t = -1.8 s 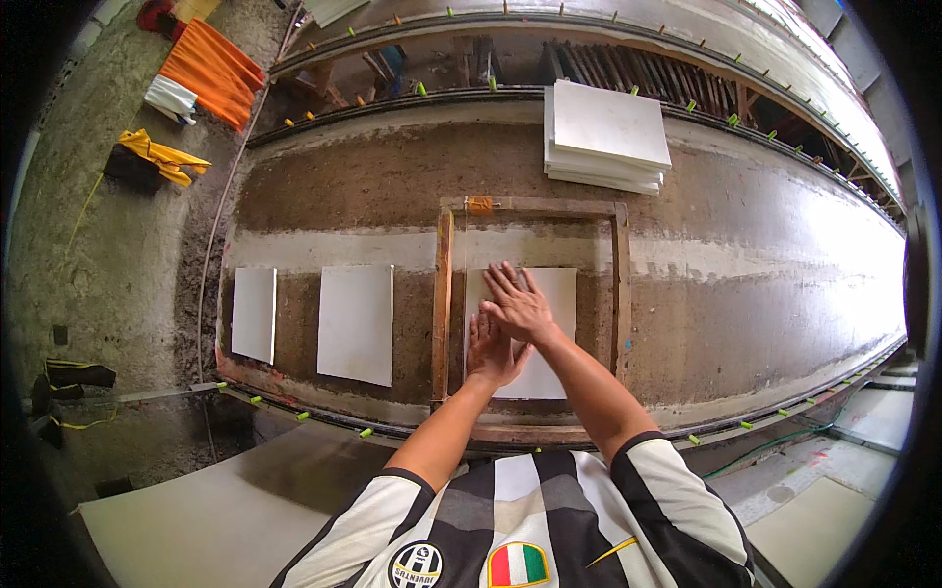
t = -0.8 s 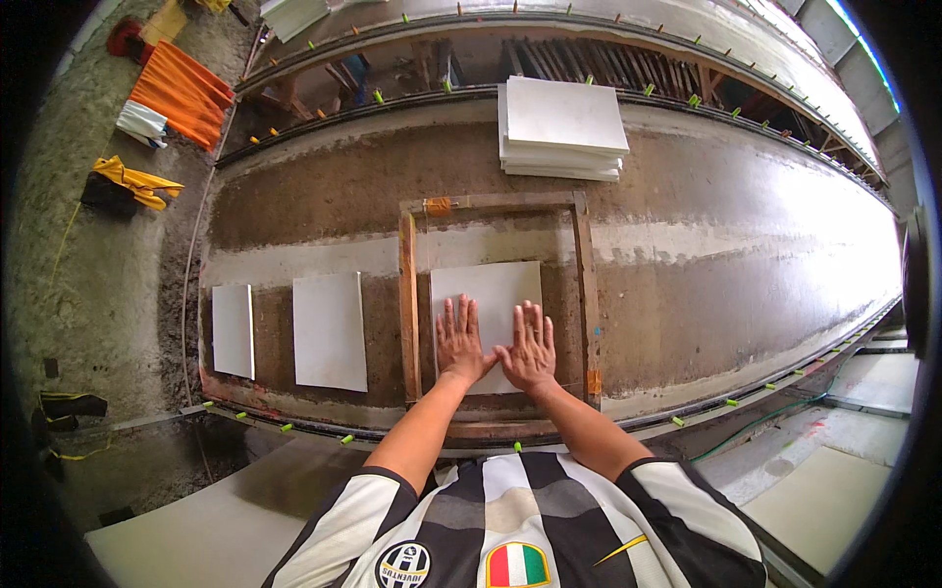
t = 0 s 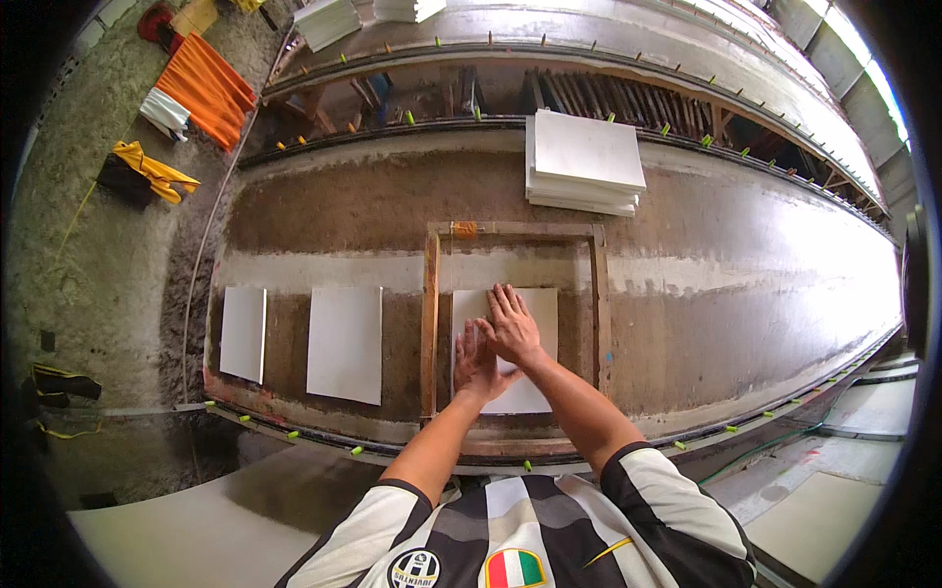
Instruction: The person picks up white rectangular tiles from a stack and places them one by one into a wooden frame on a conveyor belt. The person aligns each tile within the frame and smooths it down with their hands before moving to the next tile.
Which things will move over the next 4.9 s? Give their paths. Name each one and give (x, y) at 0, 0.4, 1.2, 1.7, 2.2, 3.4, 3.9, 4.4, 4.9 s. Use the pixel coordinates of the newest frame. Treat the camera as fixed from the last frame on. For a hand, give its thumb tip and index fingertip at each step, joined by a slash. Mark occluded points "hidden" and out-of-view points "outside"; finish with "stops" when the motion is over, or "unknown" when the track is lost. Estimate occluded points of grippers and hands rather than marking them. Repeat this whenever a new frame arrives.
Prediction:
wooden frame with guide strings: (517, 337) (517, 337) (517, 337) (517, 343) (516, 343) (643, 327) (649, 332) stops
left hand: (522, 372)/(493, 323) (525, 369)/(493, 321) (510, 363)/(503, 336) (432, 355)/(420, 346) (428, 349)/(424, 348) (566, 340)/(558, 341) (581, 353)/(568, 359) (583, 354)/(569, 364) (580, 358)/(569, 366)
right hand: (483, 321)/(498, 291) (521, 334)/(539, 304) (528, 361)/(544, 330) (592, 375)/(620, 349) (597, 375)/(622, 343) (699, 353)/(720, 324) (706, 353)/(725, 326) (705, 359)/(725, 333) (703, 362)/(723, 335)

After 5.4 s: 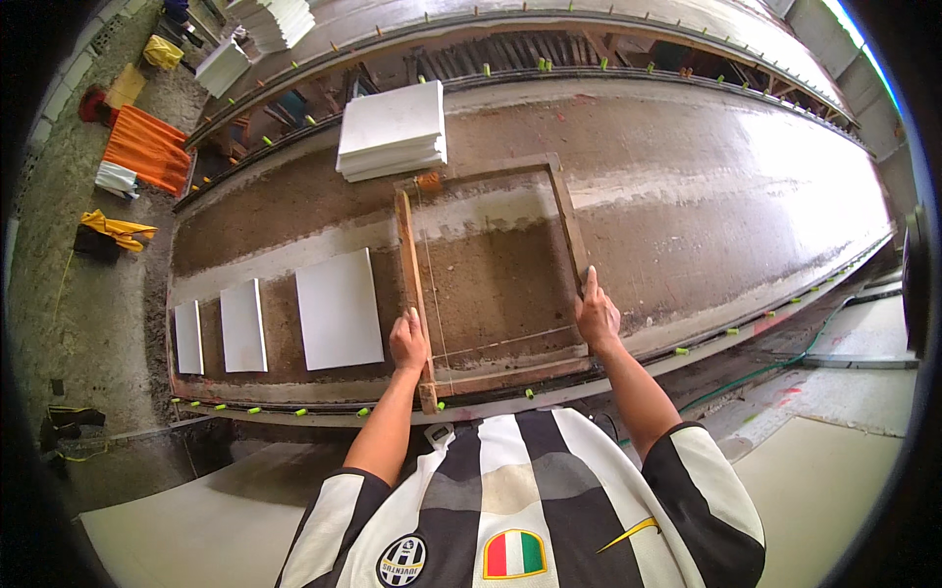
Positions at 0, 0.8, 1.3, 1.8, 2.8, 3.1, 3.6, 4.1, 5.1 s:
white rectangular tile: (391, 118) (391, 118) (391, 118) (395, 118) (472, 192) (485, 231) (502, 305) (460, 245) (481, 282)
left hand: (415, 311)/(415, 318) (429, 310)/(414, 295) (428, 257)/(407, 239) (443, 247)/(416, 225) (382, 219)/(385, 209) (455, 250)/(454, 243) (475, 285)/(478, 263) (436, 256)/(434, 250) (451, 311)/(429, 284)
right hand: (580, 301)/(598, 268) (588, 293)/(601, 265) (535, 237)/(550, 216) (440, 140)/(457, 141) (535, 130)/(528, 132) (541, 188)/(543, 180) (518, 247)/(511, 199) (531, 247)/(538, 243) (513, 267)/(523, 251)

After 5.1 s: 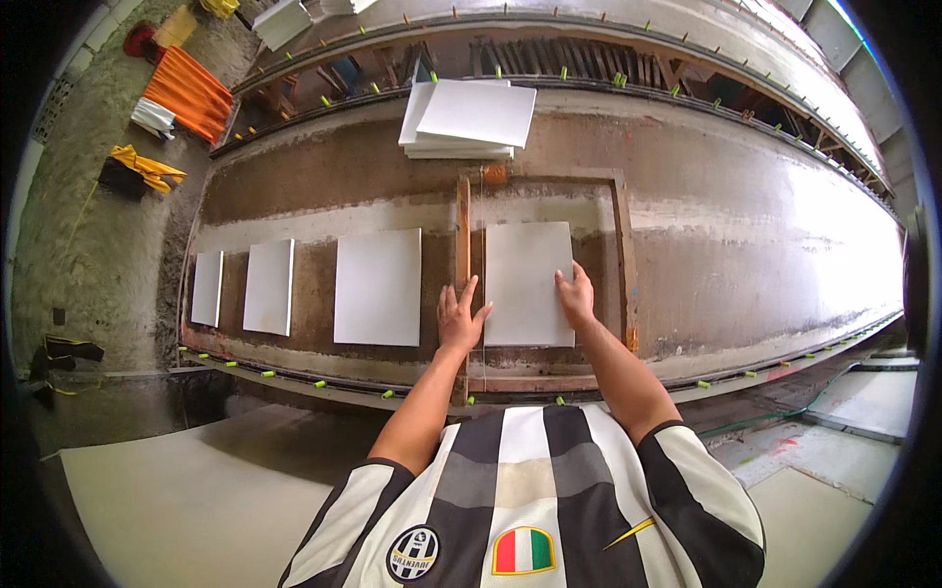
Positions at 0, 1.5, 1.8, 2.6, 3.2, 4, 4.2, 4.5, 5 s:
left hand: (491, 307)/(474, 276) (491, 314)/(472, 280) (509, 309)/(492, 277) (531, 312)/(517, 276) (526, 315)/(514, 278) (507, 300)/(485, 269) (465, 299)/(437, 292) stops
right hand: (558, 274)/(569, 259) (557, 284)/(575, 263) (557, 285)/(574, 265) (528, 274)/(551, 244) (526, 286)/(547, 251) (588, 293)/(609, 264) (615, 306)/(643, 282) (610, 318)/(634, 290) (622, 321)/(639, 294)

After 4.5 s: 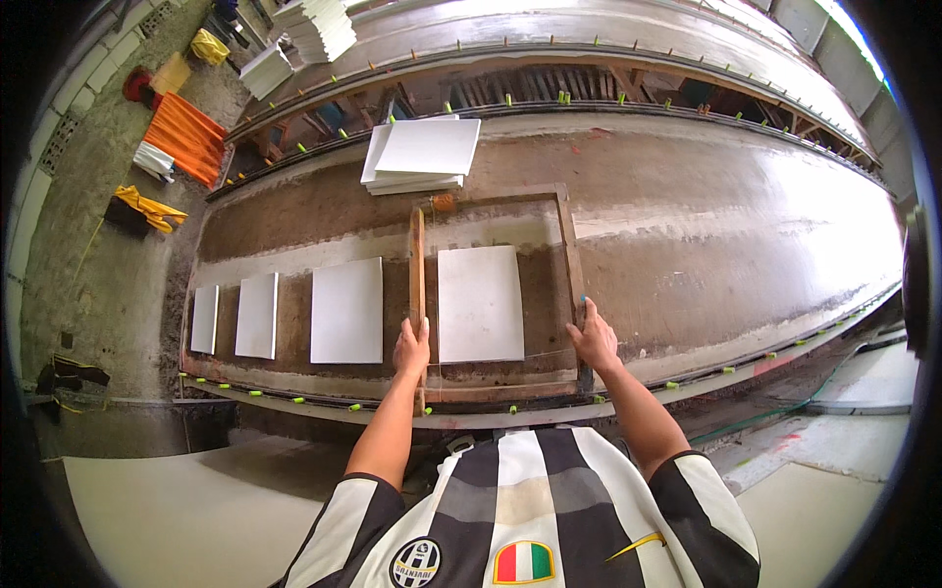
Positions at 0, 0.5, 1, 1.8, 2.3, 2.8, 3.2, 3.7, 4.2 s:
wooden frame with guide strings: (499, 293) (502, 298) (532, 289) (617, 271) (627, 281) (632, 286) stops
left hand: (425, 320)/(407, 318) (425, 316)/(408, 314) (447, 302)/(435, 297) (548, 300)/(527, 298) (558, 314)/(538, 310) (562, 317)/(539, 313) stops
right hand: (569, 327)/(593, 297) (580, 329)/(596, 300) (619, 315)/(637, 284) (684, 298)/(696, 272) (690, 308)/(702, 283) (694, 312)/(705, 288) (694, 311)/(705, 287) (694, 312)/(704, 291) (695, 301)/(710, 279)

